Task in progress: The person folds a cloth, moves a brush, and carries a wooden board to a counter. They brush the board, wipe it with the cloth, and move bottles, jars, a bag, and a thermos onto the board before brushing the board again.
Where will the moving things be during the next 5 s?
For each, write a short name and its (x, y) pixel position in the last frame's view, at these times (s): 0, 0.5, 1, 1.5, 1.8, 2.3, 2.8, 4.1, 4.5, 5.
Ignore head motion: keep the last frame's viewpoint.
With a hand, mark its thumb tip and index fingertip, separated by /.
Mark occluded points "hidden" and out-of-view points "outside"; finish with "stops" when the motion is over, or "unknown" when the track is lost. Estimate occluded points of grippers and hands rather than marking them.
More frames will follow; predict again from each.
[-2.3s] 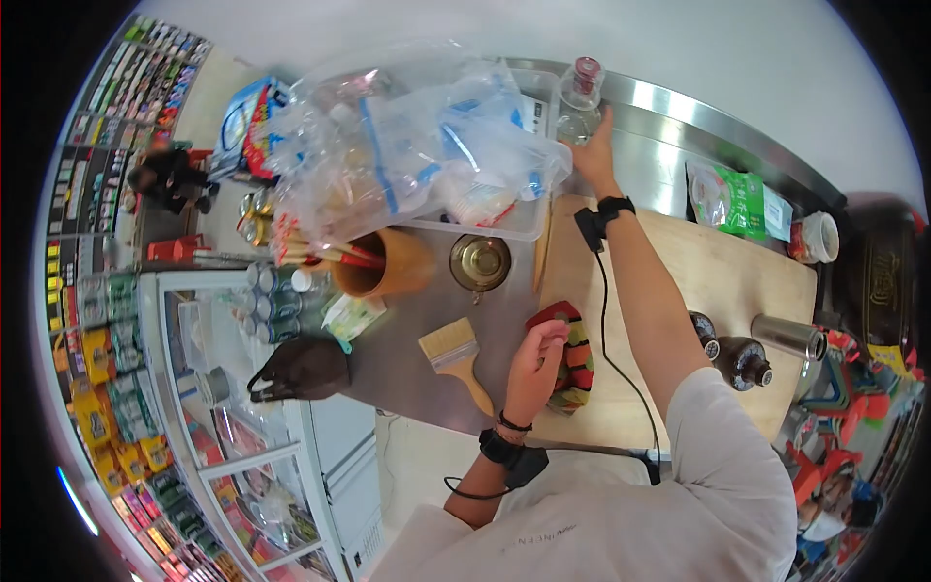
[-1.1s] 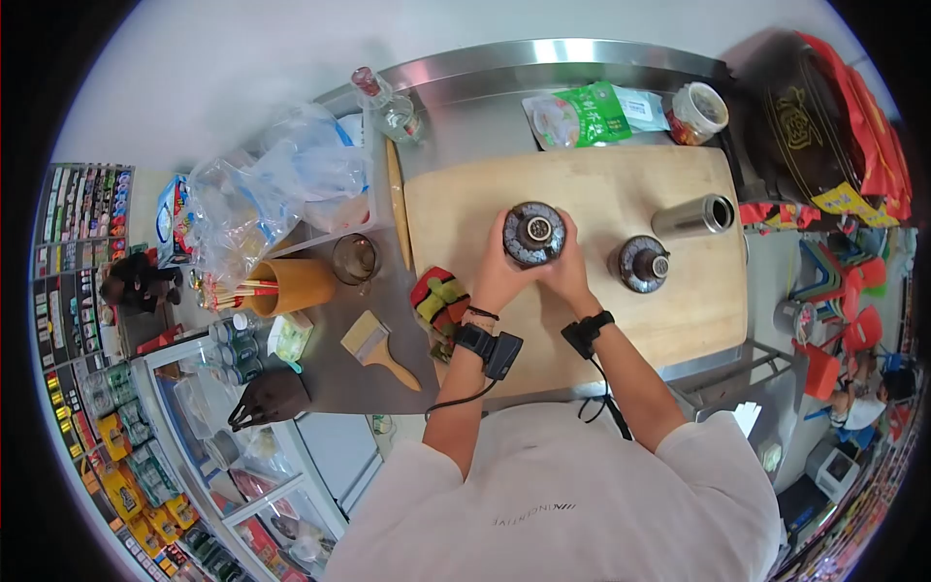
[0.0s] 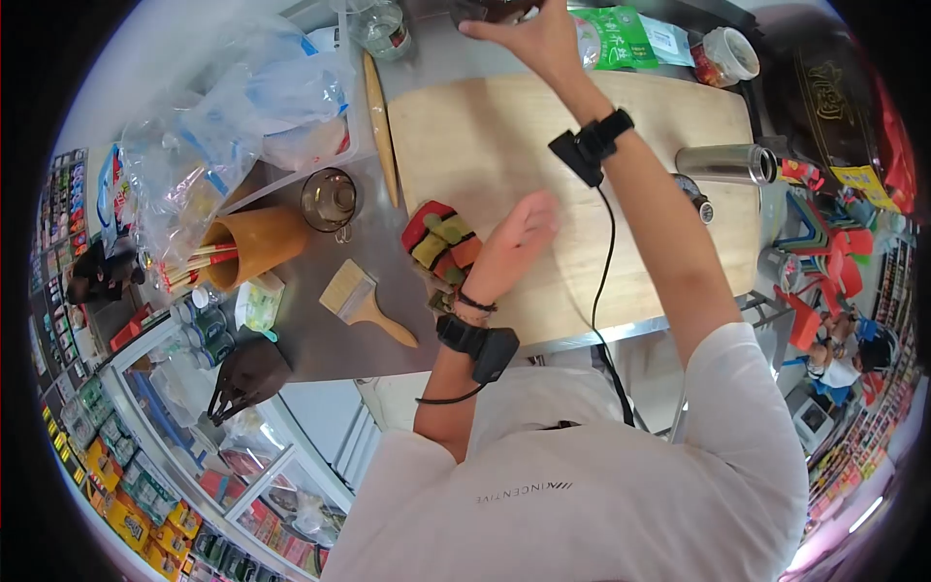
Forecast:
dark brown ceramic bottle: (498, 7) outside (432, 2) (435, 9) stops
dark brown ceramic bottle: (692, 201) (692, 201) (692, 201) (692, 201) (692, 201) (692, 201) (678, 207) (543, 2) (544, 8) (507, 5)
left hand: (552, 227)/(549, 199) (459, 98)/(455, 80) (439, 147)/(438, 134) (493, 139)/(496, 139) (543, 174)/(556, 182) (620, 301)/(633, 310) (687, 247)/(664, 176) (598, 5)/outside (543, 29)/(507, 7) (511, 67)/(494, 51)
right hand: (471, 16)/outside outside (425, 30)/outside (429, 37)/outside (494, 36)/(524, 31) (632, 162)/(636, 138) (692, 246)/(707, 196) (618, 24)/outside (542, 33)/outside (501, 24)/outside

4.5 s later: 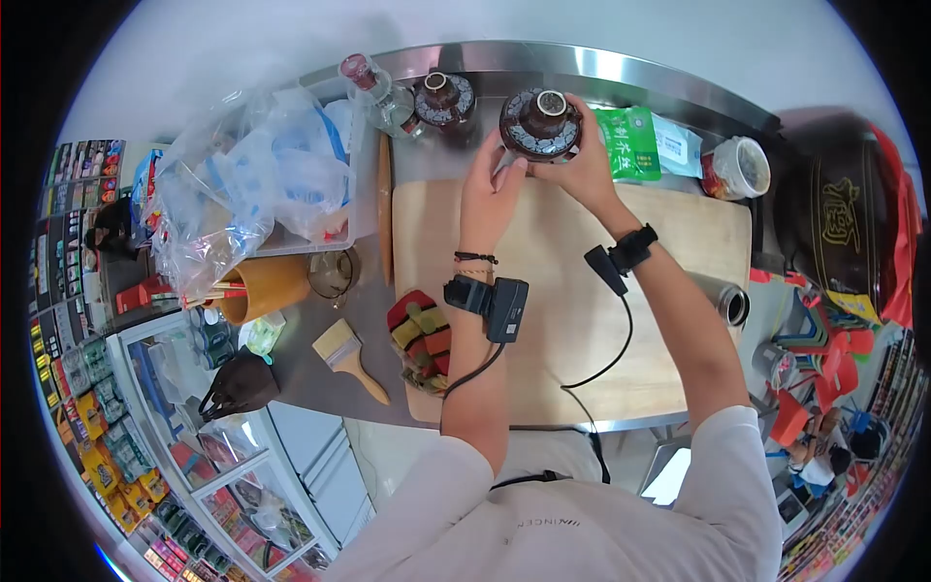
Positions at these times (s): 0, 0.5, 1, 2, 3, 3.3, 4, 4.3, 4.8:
dark brown ceramic bottle: (540, 127) (517, 105) (505, 106) stops
green food pouch: (623, 144) (623, 144) (623, 144) (608, 143) (613, 143) (626, 153) (560, 381) (536, 384) (497, 426)
light blue wipes pack: (676, 147) (676, 147) (676, 147) (664, 143) (640, 130) stops
left hand: (525, 162)/(500, 129) (498, 187)/(489, 164) (498, 233)/(497, 214) (572, 180)/(563, 164) (619, 180)/(598, 153) (632, 190)/(610, 161) (496, 402)/(493, 391) (486, 412)/(496, 401) (471, 456)/(481, 444)
right hand: (525, 165)/(569, 97) (502, 133)/(543, 82) (516, 162)/(551, 110) (671, 144)/(685, 139) (641, 149)/(654, 155) (657, 152)/(656, 156) (606, 375)/(596, 373) (576, 403)/(569, 396) (576, 425)/(572, 419)

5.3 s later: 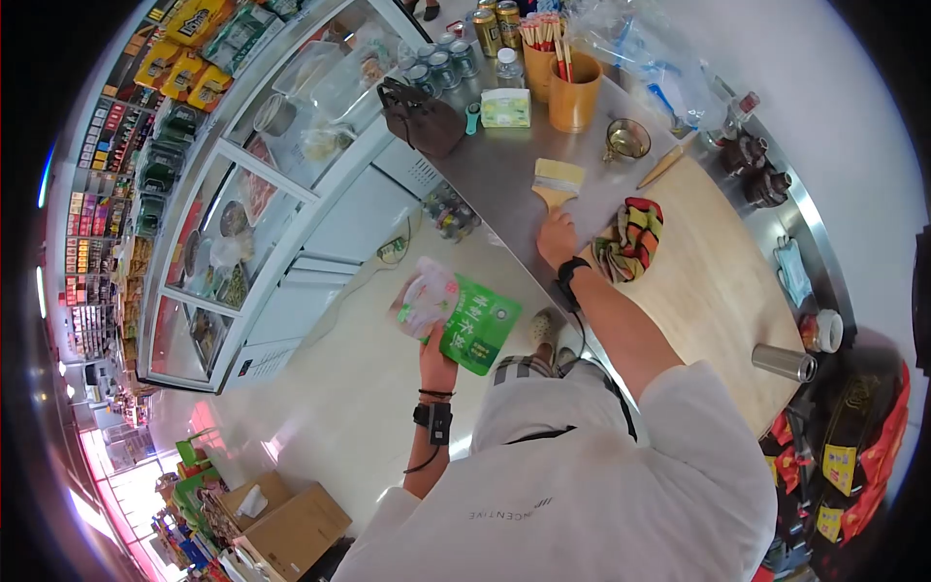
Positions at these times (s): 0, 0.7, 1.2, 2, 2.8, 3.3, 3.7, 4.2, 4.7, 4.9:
green food pouch: (458, 314) (455, 360) (378, 368) (347, 347) (376, 334) (386, 336) (467, 287) (717, 284) (788, 267) (798, 274)
wide wooden brush: (557, 186) (457, 333) (371, 344) (449, 310) (361, 301) (497, 274) (669, 293) (676, 304) (682, 314) (682, 314)
left hand: (444, 328)/(446, 320) (413, 350)/(428, 333) (335, 352)/(355, 343) (315, 340)/(332, 333) (343, 325)/(359, 321) (360, 329)/(373, 324) (437, 280)/(453, 284) (696, 259)/(709, 272) (763, 258)/(761, 251) (752, 267)/(749, 263)
right hand: (542, 227)/(552, 220) (508, 345)/(505, 343) (421, 349)/(424, 339) (467, 311)/(476, 304) (398, 311)/(402, 312) (516, 306)/(529, 304) (655, 330)/(663, 331) (712, 342)/(711, 334) (789, 289)/(791, 282) (804, 290)/(805, 284)

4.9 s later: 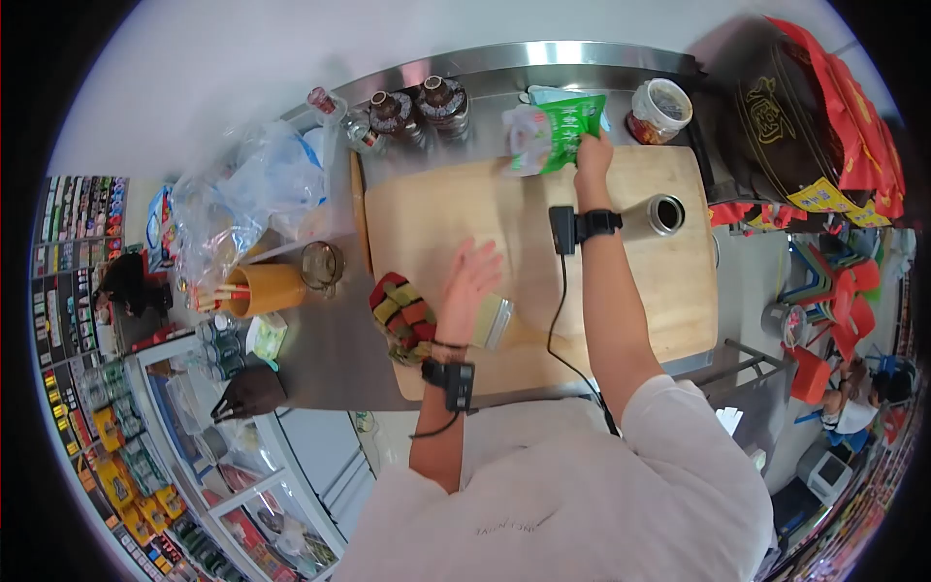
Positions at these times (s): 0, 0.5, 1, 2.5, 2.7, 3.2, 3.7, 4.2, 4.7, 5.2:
green food pouch: (554, 134) (572, 115) (507, 115) (517, 116) stops
light blue wipes pack: (553, 95) (553, 95) (513, 91) hidden hidden hidden hidden hidden hidden hidden
steel thermos: (655, 217) (655, 217) (655, 217) (653, 194) (629, 125) (584, 74) stops
plastic-covered sauce jar: (658, 112) (658, 112) (658, 112) (658, 112) (658, 112) (658, 112) (658, 112) (657, 110) (627, 90) (626, 89)
left hand: (469, 260)/(475, 239) (434, 295)/(455, 287) (426, 284)/(446, 279) (637, 204)/(629, 178) (628, 175)/(614, 146) (574, 218)/(572, 203) (575, 239)/(575, 226) (575, 263)/(573, 248) (574, 263)/(572, 254) (561, 285)/(559, 273)
right hand: (582, 131)/(578, 123) (582, 107)/(613, 113) (516, 103)/(550, 109) (641, 212)/(650, 173) (623, 137)/(638, 108) (578, 82)/(597, 59) (591, 96)/(609, 75) (649, 135)/(672, 114) (620, 118)/(651, 104) (620, 121)/(664, 111)

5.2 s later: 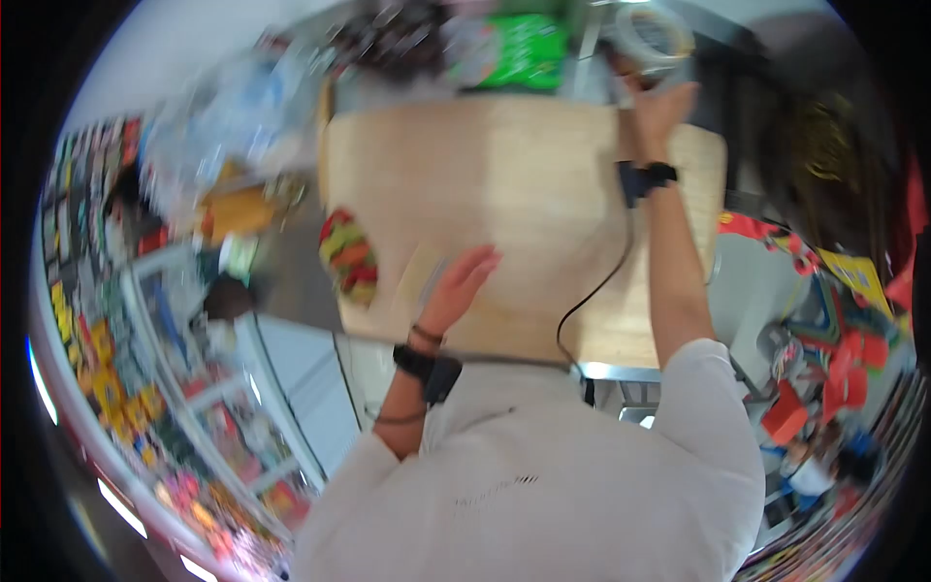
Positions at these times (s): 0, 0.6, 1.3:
wide wooden brush: (431, 278) (432, 283) (741, 125)
left hand: (485, 267)/(491, 250) (357, 272)/(340, 263) (364, 292)/(366, 279)
right hand: (628, 80)/(693, 83) (449, 313)/(456, 291) (738, 155)/(749, 147)

